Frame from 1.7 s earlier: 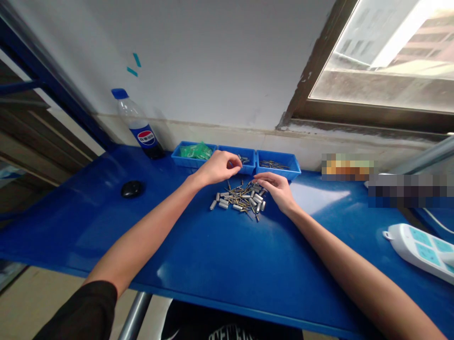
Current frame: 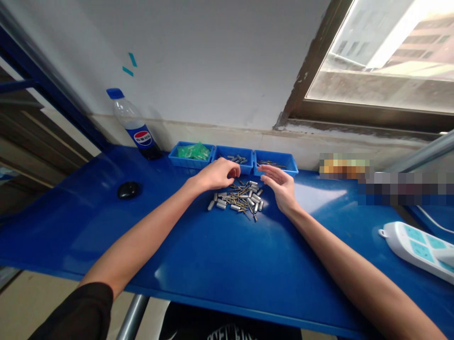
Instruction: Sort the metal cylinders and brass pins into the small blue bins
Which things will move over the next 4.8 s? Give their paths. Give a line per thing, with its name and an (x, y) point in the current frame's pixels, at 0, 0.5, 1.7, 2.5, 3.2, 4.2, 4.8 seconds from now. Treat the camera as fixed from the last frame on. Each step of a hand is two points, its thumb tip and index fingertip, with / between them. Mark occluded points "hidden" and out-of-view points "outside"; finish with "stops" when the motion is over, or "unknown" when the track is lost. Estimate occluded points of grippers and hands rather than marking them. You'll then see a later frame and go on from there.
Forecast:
thin brass pin: hidden hidden hidden (243, 181) (252, 178) hidden hidden
left hand: (232, 180)/(240, 179) (235, 180)/(240, 181) (239, 182)/(245, 178) (238, 176)/(246, 173) (246, 178)/(252, 172) (233, 188)/(245, 184) (248, 176)/(252, 172)

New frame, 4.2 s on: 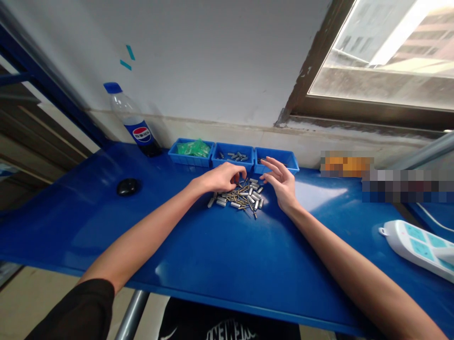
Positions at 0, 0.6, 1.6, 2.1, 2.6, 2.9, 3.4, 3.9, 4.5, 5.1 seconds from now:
left hand: (233, 185)/(245, 182) (248, 174)/(252, 170) (235, 188)/(240, 181) (232, 180)/(241, 179) (248, 175)/(247, 174) (251, 177)/(246, 176) (246, 179)/(248, 175) (221, 195)/(231, 185) (226, 189)/(236, 185) (246, 173)/(247, 170)
right hand: (264, 174)/(267, 159) (261, 175)/(261, 166) (264, 173)/(269, 158) (265, 173)/(267, 161) (259, 176)/(258, 168) (257, 180)/(253, 176) (261, 175)/(258, 171) (270, 173)/(270, 160) (269, 173)/(267, 165) (256, 179)/(255, 172)

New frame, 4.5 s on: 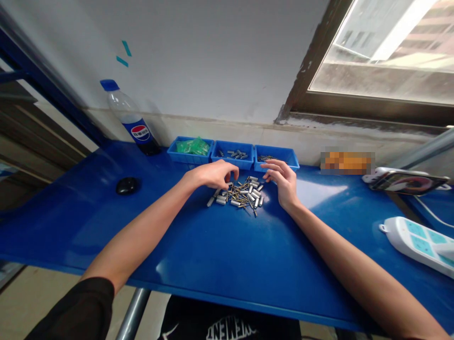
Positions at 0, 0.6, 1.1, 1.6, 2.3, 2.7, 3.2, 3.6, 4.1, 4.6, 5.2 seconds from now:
thin brass pin: hidden hidden hidden (224, 187) (243, 173) (251, 173) (260, 158) hidden hidden hidden hidden
silver metal cylinder: hidden (245, 173) (249, 171) (254, 179) hidden hidden hidden hidden hidden hidden hidden
left hand: (226, 187)/(236, 183) (246, 170)/(247, 168) (249, 167)/(249, 166) (231, 179)/(234, 176) (240, 172)/(251, 166) (252, 171)/(250, 167) (241, 177)/(242, 173) (230, 186)/(237, 183) (238, 171)/(246, 169) (253, 173)/(248, 169) (250, 177)/(249, 175)
right hand: (269, 171)/(267, 163) (256, 176)/(255, 169) (253, 179)/(252, 172) (255, 175)/(254, 172) (256, 174)/(255, 171) (253, 180)/(252, 171) (263, 169)/(264, 161) (264, 170)/(266, 158) (263, 170)/(264, 162) (254, 179)/(253, 175) (256, 177)/(256, 174)

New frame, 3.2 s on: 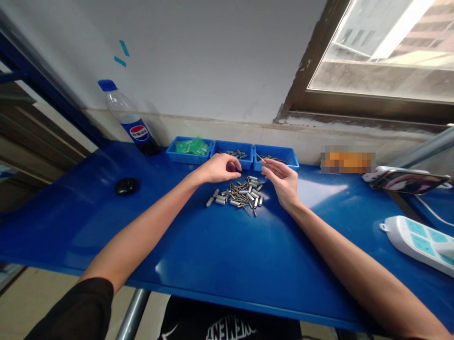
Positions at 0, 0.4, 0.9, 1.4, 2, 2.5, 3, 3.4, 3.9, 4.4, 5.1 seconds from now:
left hand: (241, 176)/(242, 173) (230, 186)/(237, 183) (237, 171)/(246, 168) (252, 173)/(247, 168) (249, 177)/(248, 175) (231, 182)/(234, 184) (244, 174)/(245, 175) (246, 177)/(246, 175) (232, 180)/(238, 180) (239, 178)/(243, 176) (249, 180)/(249, 172)
right hand: (263, 169)/(264, 160) (263, 169)/(266, 157) (262, 170)/(263, 162) (253, 178)/(253, 174) (255, 176)/(256, 173) (264, 169)/(266, 158) (257, 174)/(255, 166) (254, 176)/(254, 173) (264, 170)/(268, 156) (261, 171)/(262, 162) (253, 179)/(251, 174)

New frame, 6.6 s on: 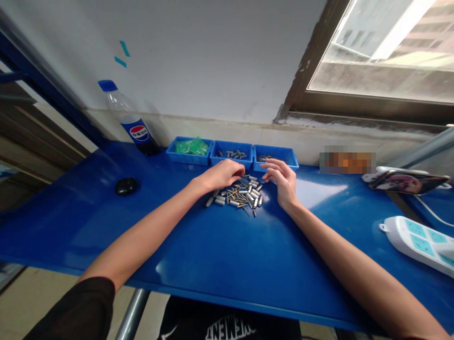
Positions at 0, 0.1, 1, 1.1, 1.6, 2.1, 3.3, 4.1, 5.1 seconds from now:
left hand: (239, 178)/(243, 179) (239, 178)/(245, 177) (242, 181)/(245, 176) (239, 181)/(244, 179) (243, 181)/(248, 177) (237, 178)/(242, 179) (243, 177)/(246, 173) (239, 175)/(245, 175) (249, 173)/(249, 171)
right hand: (269, 169)/(266, 162) (269, 169)/(266, 162) (263, 170)/(265, 157) (265, 170)/(270, 152) (266, 169)/(268, 155) (267, 170)/(267, 157) (254, 175)/(255, 174) (268, 168)/(269, 159) (267, 167)/(269, 162)

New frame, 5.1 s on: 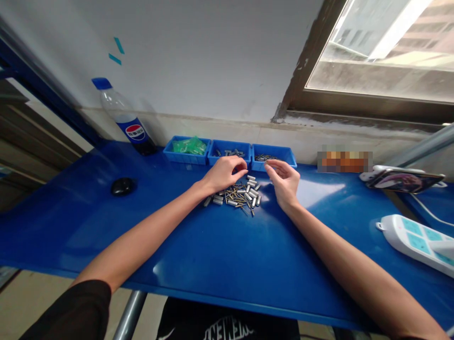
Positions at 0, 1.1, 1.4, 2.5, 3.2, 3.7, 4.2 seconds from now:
left hand: (247, 172)/(247, 171) (247, 172)/(254, 170) (233, 151)/(237, 150) (236, 177)/(243, 181) (232, 153)/(238, 150) (247, 182)/(259, 184) (242, 182)/(252, 182)
right hand: (266, 166)/(267, 162) (260, 170)/(258, 170) (260, 170)/(258, 170) (266, 168)/(263, 167) stops

